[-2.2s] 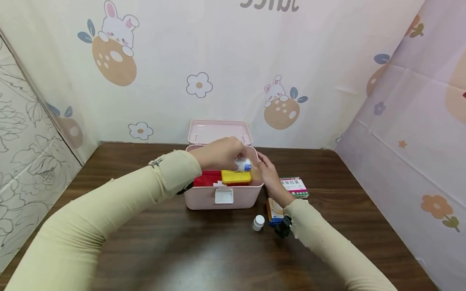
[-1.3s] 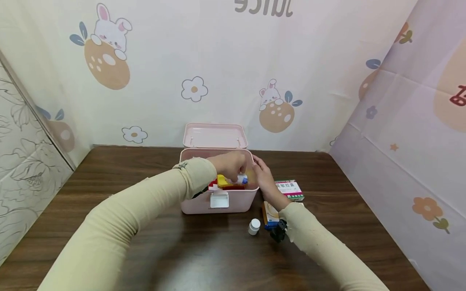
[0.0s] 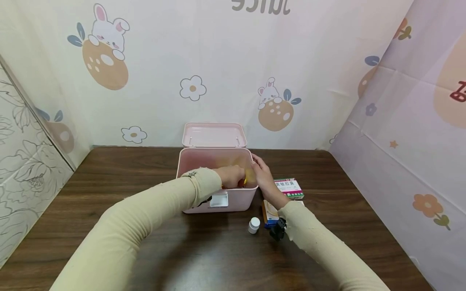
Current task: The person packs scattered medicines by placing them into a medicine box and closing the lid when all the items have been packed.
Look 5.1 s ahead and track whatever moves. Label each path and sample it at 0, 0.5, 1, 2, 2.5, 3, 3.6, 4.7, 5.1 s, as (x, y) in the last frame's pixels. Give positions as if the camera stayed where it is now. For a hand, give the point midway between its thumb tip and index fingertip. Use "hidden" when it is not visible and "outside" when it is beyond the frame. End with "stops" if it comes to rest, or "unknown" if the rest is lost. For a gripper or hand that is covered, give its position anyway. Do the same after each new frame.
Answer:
small white pill bottle: (253, 226) (253, 226) (253, 226) (255, 225) (256, 226) (254, 223) (242, 198) (239, 154) (240, 158)
left hand: (246, 188) (250, 176) (262, 187) (268, 225) (266, 229) (265, 227) (254, 202) (250, 156) (250, 159)

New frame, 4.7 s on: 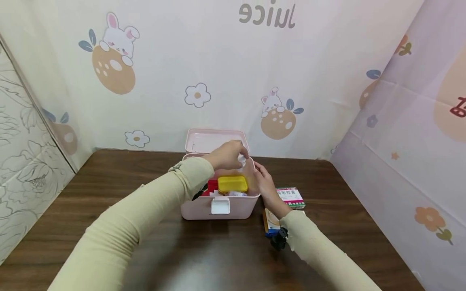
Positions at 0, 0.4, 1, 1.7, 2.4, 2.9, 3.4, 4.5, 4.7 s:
small white pill bottle: (242, 161) (243, 165) (242, 169) (242, 176) stops
left hand: (252, 164) (252, 166) (251, 169) (253, 172) (254, 171) (240, 155) (201, 147) (189, 161) (189, 162)

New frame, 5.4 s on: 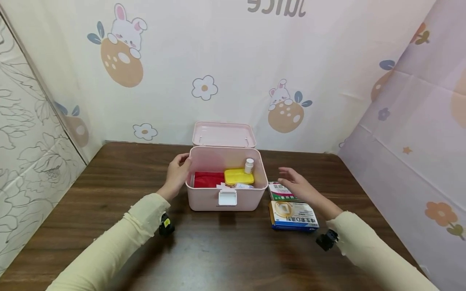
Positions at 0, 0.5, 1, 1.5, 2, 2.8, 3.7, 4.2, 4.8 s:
blue, white and orange medicine carton: (293, 216) (293, 216) (290, 216) (289, 216) (290, 204) (281, 167) (235, 156) (222, 157) (216, 162)
right hand: (286, 175) (292, 205) (292, 217) (292, 218) (296, 207) (288, 169) (241, 157) (224, 157) (215, 164)

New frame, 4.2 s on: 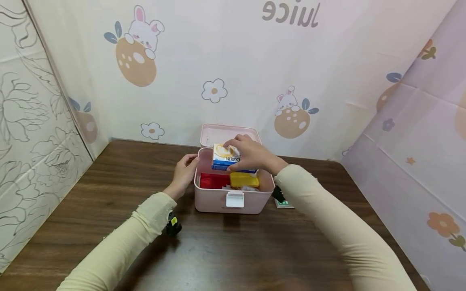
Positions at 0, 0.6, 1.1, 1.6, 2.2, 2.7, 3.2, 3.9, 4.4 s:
blue, white and orange medicine carton: (233, 159) (226, 164) (221, 166) (218, 172) (218, 176) stops
right hand: (232, 159) (223, 166) (218, 167) (215, 174) (217, 177) (218, 177) (234, 162) (282, 164) (296, 189)

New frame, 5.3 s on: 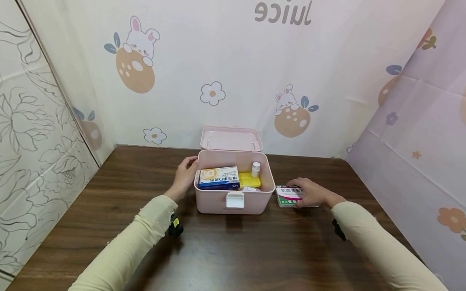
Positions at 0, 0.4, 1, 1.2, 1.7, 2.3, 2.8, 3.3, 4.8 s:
white, magenta and green medicine carton: (296, 196) (297, 193) (299, 180) (298, 173) (288, 157) (259, 157) (234, 160) (224, 165) (218, 174)
right hand: (298, 197) (301, 193) (302, 179) (302, 171) (293, 157) (262, 155) (235, 161) (223, 165) (221, 175)

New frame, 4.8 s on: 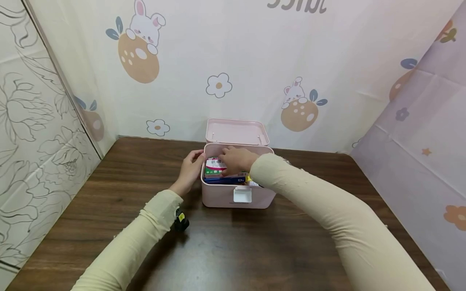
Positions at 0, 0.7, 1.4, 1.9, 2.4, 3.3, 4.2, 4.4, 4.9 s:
pink medicine box lid: (237, 133) (237, 133) (237, 133) (237, 133) (237, 133) (237, 128) (240, 117) stops
left hand: (211, 152) (211, 152) (209, 143) (210, 139) (210, 138) (213, 134) (212, 130) (211, 128) (212, 122)
right hand: (227, 169) (243, 151) (282, 135) (283, 132) (274, 136) (275, 132) (280, 125) stops

